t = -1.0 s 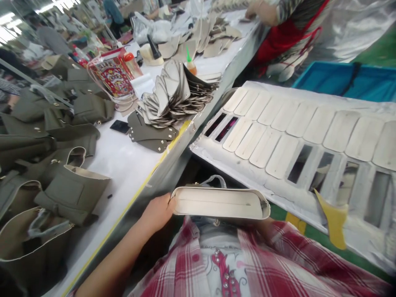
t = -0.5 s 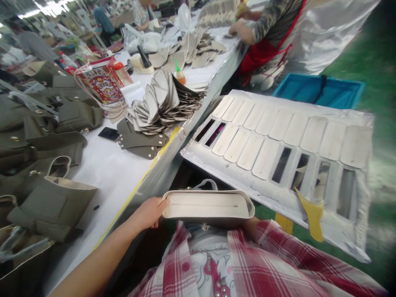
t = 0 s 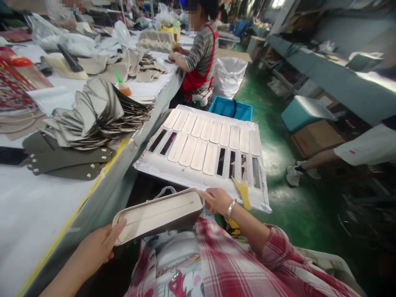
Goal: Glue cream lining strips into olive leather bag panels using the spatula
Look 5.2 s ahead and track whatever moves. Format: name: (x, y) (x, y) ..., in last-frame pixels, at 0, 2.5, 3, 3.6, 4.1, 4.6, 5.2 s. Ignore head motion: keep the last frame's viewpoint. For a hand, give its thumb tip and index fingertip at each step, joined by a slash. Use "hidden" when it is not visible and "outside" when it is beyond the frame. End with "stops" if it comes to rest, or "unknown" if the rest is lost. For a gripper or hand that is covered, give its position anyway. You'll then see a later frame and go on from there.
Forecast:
left hand: (123, 225)/(117, 242) (112, 224)/(117, 240) (116, 227)/(113, 239) (114, 227)/(114, 239) (122, 225)/(120, 234) stops
right hand: (199, 189)/(203, 202) (199, 204)/(202, 210) (204, 207)/(201, 205) (197, 201)/(200, 209) (198, 189)/(201, 211) (197, 200)/(201, 208) (196, 202)/(203, 206)

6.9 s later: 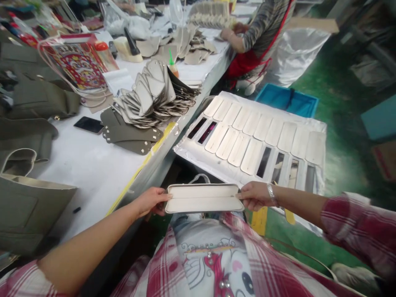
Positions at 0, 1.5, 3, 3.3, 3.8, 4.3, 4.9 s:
olive leather bag with cream base strip: (204, 198) (205, 208) (204, 207) (208, 212) (204, 215) (206, 212) (202, 207)
left hand: (175, 198)/(168, 204) (191, 197)/(202, 193) (172, 205)/(182, 192) (181, 213)/(191, 202) (227, 226)/(226, 225) (227, 219)/(225, 220) (222, 214)/(221, 208)
right hand: (233, 199)/(243, 203) (226, 196)/(217, 193) (213, 194)/(205, 193) (234, 198)/(225, 190) (246, 226)/(243, 225) (243, 219)/(247, 215) (226, 213)/(221, 224)

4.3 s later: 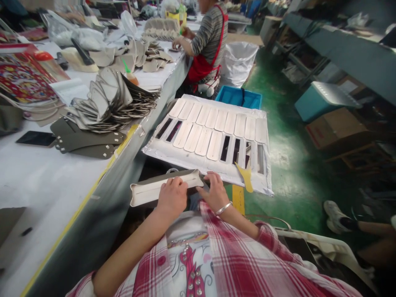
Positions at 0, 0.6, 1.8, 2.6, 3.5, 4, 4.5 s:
olive leather bag with cream base strip: (167, 189) (165, 187) (157, 183) (151, 183) (160, 193) (169, 188) (178, 183)
yellow plastic spatula: (245, 177) (245, 177) (245, 177) (245, 177) (245, 177) (250, 174) (256, 160)
left hand: (185, 190)/(185, 191) (182, 187)/(181, 183) (147, 191)/(144, 188) (128, 196)/(127, 199) unknown
right hand: (200, 187)/(203, 183) (187, 186)/(183, 196) (163, 186)/(157, 199) (141, 192)/(133, 205) (185, 189)/(180, 203) (248, 182)/(251, 179) (260, 162)/(261, 167)

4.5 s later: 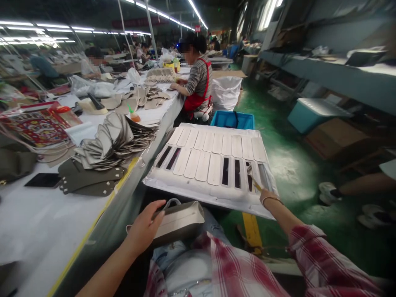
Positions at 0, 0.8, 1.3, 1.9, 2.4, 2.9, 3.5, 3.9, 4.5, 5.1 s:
olive leather bag with cream base strip: (173, 223) (163, 221) (161, 217) (161, 225) (162, 227) (165, 225) (169, 226) (166, 230) (166, 229) (162, 225)
yellow plastic spatula: (256, 183) (203, 208) (205, 206) (206, 207) (205, 210) (202, 206) (219, 211) (231, 235) (216, 227) (215, 227)
left hand: (162, 213)/(164, 203) (187, 207)/(200, 202) (182, 201)/(197, 205) (187, 200)/(191, 211) (188, 206)/(193, 213) (183, 207)/(188, 208) (197, 203)/(199, 205) (204, 231)/(199, 200) (198, 225)/(202, 197) (190, 220)/(201, 202)
right hand: (259, 187)/(262, 192) (195, 192)/(201, 198) (187, 193)/(195, 196) (186, 195)/(193, 199) (185, 200)/(192, 203) (189, 192)/(196, 197) (213, 198)/(214, 212) (223, 225)/(215, 223) (208, 224)/(208, 225) (201, 218)/(204, 226)

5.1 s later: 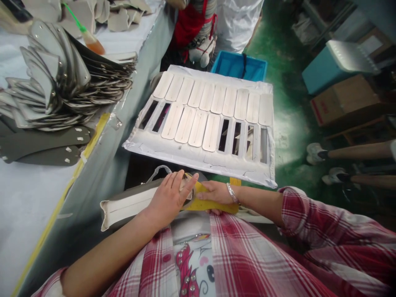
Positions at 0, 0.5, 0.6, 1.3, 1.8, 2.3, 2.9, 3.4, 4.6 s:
olive leather bag with cream base strip: (146, 204) (136, 205) (139, 209) (145, 211) (139, 213) (137, 207) (142, 201) (146, 196) (143, 212)
yellow plastic spatula: (210, 200) (195, 198) (200, 204) (183, 191) (168, 179) (126, 184) (98, 184) (117, 188) (138, 197)
left hand: (182, 194)/(197, 176) (175, 201)/(182, 175) (179, 205)/(183, 176) (182, 205)/(178, 180) (84, 227)/(84, 204) (89, 215)/(104, 195) unknown
right hand: (195, 195)/(198, 201) (185, 193)/(190, 195) (189, 197)/(193, 201) unknown

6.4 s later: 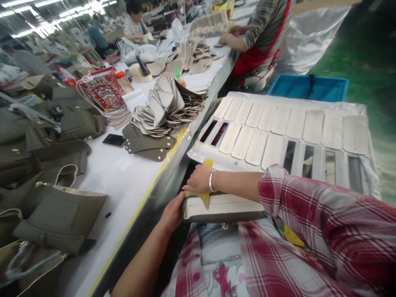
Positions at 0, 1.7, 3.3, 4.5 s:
olive leather bag with cream base strip: (226, 206) (212, 216) (226, 202) (229, 207)
yellow plastic spatula: (204, 188) hidden (194, 235) (200, 241)
left hand: (183, 193)/(191, 194) (182, 208)/(187, 205) (182, 194)/(190, 191) (179, 184)/(192, 187)

